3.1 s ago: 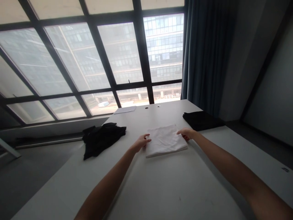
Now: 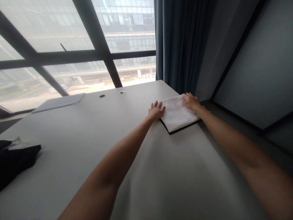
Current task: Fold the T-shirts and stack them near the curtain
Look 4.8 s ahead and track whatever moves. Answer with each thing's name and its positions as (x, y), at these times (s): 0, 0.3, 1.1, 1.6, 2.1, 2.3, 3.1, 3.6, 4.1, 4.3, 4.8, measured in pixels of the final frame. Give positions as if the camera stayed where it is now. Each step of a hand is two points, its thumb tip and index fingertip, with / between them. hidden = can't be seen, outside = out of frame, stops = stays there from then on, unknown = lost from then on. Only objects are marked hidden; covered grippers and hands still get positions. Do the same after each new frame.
black Nike T-shirt: (15, 160) (15, 160) (15, 160) (15, 160) (15, 160) (15, 160) (15, 160) (15, 160) (22, 158) (23, 157) (11, 165)
left hand: (165, 106)/(162, 102) (156, 104)/(154, 98) (98, 167)/(100, 153) (104, 178)/(108, 160) unknown
right hand: (182, 99)/(184, 96) (197, 102)/(199, 98) (115, 155)/(116, 144) (106, 175)/(107, 161) (115, 173)/(100, 163) (117, 171)/(101, 161) (117, 170)/(110, 160) (116, 171)/(111, 163) stops

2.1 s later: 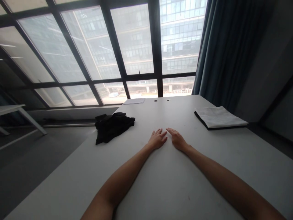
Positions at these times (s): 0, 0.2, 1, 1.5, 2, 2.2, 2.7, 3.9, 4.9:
black Nike T-shirt: (116, 124) (116, 124) (116, 124) (116, 124) (119, 123) (119, 123) (119, 124) (147, 131) (165, 129)
right hand: (173, 136)/(166, 129) (174, 136)/(166, 129) (172, 138)/(168, 132) (171, 138)/(168, 134) (171, 138)/(168, 134) (171, 138)/(168, 134) (171, 138)/(168, 134) (165, 139)/(161, 132) (172, 131)/(172, 127)

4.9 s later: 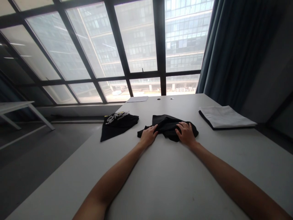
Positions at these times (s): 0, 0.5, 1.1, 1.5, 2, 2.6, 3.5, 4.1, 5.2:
black Nike T-shirt: (168, 128) (166, 126) (165, 124) (167, 122) (165, 125) (165, 122) (166, 131) (166, 127) (169, 126)
left hand: (158, 131)/(158, 124) (149, 126)/(149, 124) (146, 131)/(143, 123) (147, 128)/(147, 123) (147, 124)/(146, 119) (156, 128)/(158, 128) (163, 136)/(163, 130) (166, 137)/(168, 132) (158, 107)/(158, 109)
right hand: (176, 129)/(176, 126) (180, 130)/(176, 130) (174, 132)/(174, 131) (183, 126)/(179, 127) (184, 125)/(182, 124) (184, 128)/(182, 122) (189, 120)/(187, 126) (188, 120)/(186, 119) (181, 112)/(181, 114)

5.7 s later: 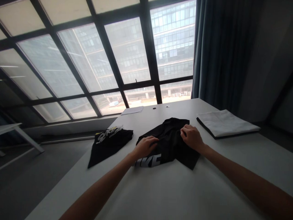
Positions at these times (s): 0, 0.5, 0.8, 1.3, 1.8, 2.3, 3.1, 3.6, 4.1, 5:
black Nike T-shirt: (168, 142) (168, 138) (167, 139) (171, 153) (171, 154) (169, 154) (171, 169) (172, 166) (175, 186) (173, 180)
left hand: (156, 143)/(160, 139) (156, 147)/(156, 140) (157, 150)/(156, 144) (158, 150)/(160, 147) (157, 146)/(159, 146) (155, 149)/(157, 145) (149, 144)/(154, 141) (156, 154)/(157, 149) (152, 145)/(152, 144) (154, 126)/(153, 122)
right hand: (181, 131)/(181, 133) (187, 135)/(185, 133) (182, 143)/(184, 144) (181, 141)/(185, 144) (179, 146)/(181, 148) (179, 145)/(181, 147) (180, 160)/(177, 161) (188, 156)/(182, 150) (190, 144)/(189, 145) (179, 155)/(174, 146)

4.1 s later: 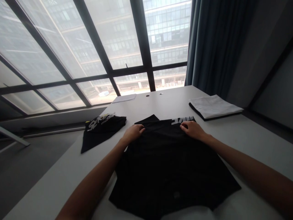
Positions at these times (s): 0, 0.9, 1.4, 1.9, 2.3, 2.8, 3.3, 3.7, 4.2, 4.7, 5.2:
black Nike T-shirt: (167, 162) (164, 152) (164, 151) (166, 152) (164, 151) (162, 150) (164, 151) (159, 144) (162, 145) (163, 152) (162, 154)
left hand: (145, 129)/(146, 128) (147, 113)/(146, 109) (150, 115)/(151, 114) (158, 117)/(157, 113) (160, 121)/(159, 115) (160, 121)/(158, 116) (160, 121)/(159, 116) (156, 115)/(155, 111) (166, 128)/(167, 122) (166, 128)/(168, 122) (187, 153)/(190, 142)
right hand: (181, 125)/(181, 127) (171, 136)/(167, 129) (173, 138)/(166, 131) (176, 118)/(175, 116) (173, 117)/(175, 116) (170, 117)/(170, 117) (172, 107)/(175, 111) (171, 117)/(168, 114) (182, 130)/(178, 127) (203, 129)/(211, 137) (211, 150)/(205, 148)

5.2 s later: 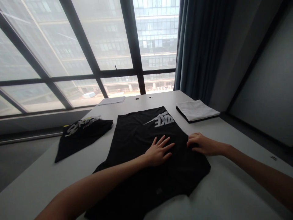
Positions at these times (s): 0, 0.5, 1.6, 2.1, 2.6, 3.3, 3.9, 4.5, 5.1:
black Nike T-shirt: (146, 156) (146, 157) (154, 150) (151, 154) stops
left hand: (172, 155)/(175, 144) (160, 160)/(167, 150) (92, 183)/(105, 160) (130, 177)/(133, 161) (126, 179)/(129, 163) (131, 188)/(137, 168) (148, 146)/(151, 139) (162, 151)/(165, 140) (161, 151)/(164, 139)
right hand: (193, 150)/(188, 149) (219, 147)/(211, 146) (191, 139)/(191, 135) (178, 152)/(176, 143) (188, 142)/(188, 133) (175, 163)/(172, 149) (162, 136)/(156, 143) (167, 112)/(162, 116) (164, 105)/(160, 106)

